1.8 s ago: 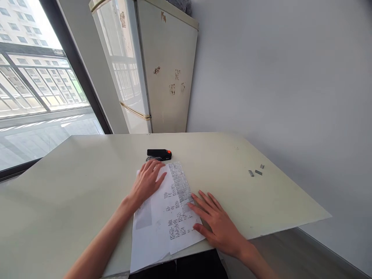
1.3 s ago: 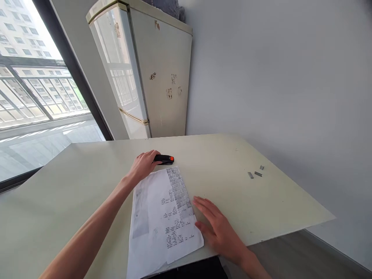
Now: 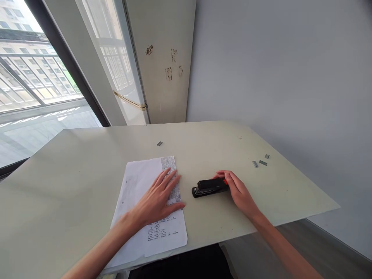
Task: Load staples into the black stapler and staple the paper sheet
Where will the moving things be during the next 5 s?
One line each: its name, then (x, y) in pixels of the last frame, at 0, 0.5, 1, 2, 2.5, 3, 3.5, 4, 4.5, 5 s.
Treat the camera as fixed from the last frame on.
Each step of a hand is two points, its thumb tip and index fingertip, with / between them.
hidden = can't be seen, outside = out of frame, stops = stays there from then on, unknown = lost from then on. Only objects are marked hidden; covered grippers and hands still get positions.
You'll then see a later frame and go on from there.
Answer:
black stapler with orange button: (210, 188) (211, 187) (210, 188) (210, 185) (210, 186) (210, 186) (211, 188) (210, 188) (209, 190) (209, 199)
white paper sheet with handwriting: (151, 204) (153, 200) (153, 200) (153, 200) (153, 200) (153, 200) (153, 200) (153, 200) (151, 207) (152, 213)
small strip of metal staples: (160, 143) (160, 143) (160, 143) (179, 169) (185, 187) (187, 189) hidden hidden hidden hidden
left hand: (183, 205)/(184, 178) (200, 193)/(198, 191) (179, 186)/(178, 176) (179, 168)/(180, 168) (187, 188)/(187, 188) (184, 193)/(185, 189) (197, 190)/(190, 187) (199, 189)/(191, 188) (166, 266)/(173, 221) (153, 248)/(182, 227)
right hand: (228, 173)/(217, 176) (227, 175)/(217, 175) (211, 190)/(211, 181) (211, 188)/(212, 180) (211, 189)/(212, 180) (212, 189)/(212, 180) (212, 191)/(214, 186) (211, 190)/(214, 186) (212, 193)/(213, 188) (209, 200)/(210, 195)

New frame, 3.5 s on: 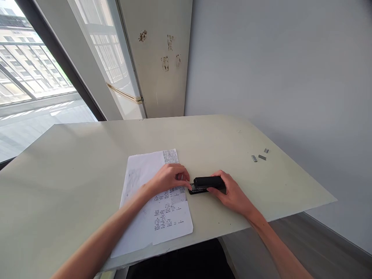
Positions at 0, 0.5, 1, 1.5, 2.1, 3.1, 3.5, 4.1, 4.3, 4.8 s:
black stapler with orange button: (208, 184) (207, 185) (206, 186) (207, 194) (204, 197) (195, 200) (194, 200) (208, 194) (210, 194) (201, 198)
white paper sheet with handwriting: (153, 198) (153, 198) (145, 207) (146, 212) (151, 212) (157, 208) (159, 208) (161, 207) (161, 206) (149, 204)
left hand: (194, 187)/(187, 184) (196, 185)/(188, 185) (162, 263)/(168, 220) (149, 246)/(178, 225) (183, 247)/(193, 210) (190, 246)/(199, 209) (191, 248)/(199, 209) (191, 245)/(199, 209) (191, 243)/(199, 210) (169, 229)/(178, 204)
right hand: (209, 187)/(211, 182) (208, 186)/(211, 182) (209, 190)/(210, 184) (206, 196)/(207, 191) (193, 173)/(188, 169) (177, 181)/(177, 174) (178, 180)/(177, 175) (177, 186)/(174, 176) (177, 185)/(174, 174) (200, 198)/(194, 189)

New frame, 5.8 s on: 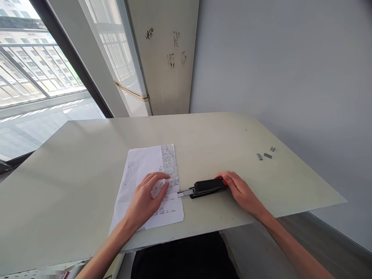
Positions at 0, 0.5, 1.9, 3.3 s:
black stapler with orange button: (209, 188) (210, 188) (176, 159) (154, 133)
white paper sheet with handwriting: (150, 186) (150, 186) (150, 186) (207, 174)
small strip of metal staples: (187, 192) (185, 182) hidden hidden
left hand: (169, 184)/(171, 180) (162, 174)/(168, 175) (151, 181)/(151, 171) (180, 169)/(183, 171)
right hand: (227, 176)/(216, 180) (217, 191)/(215, 185) (179, 162)/(184, 155) (202, 178)/(201, 160)

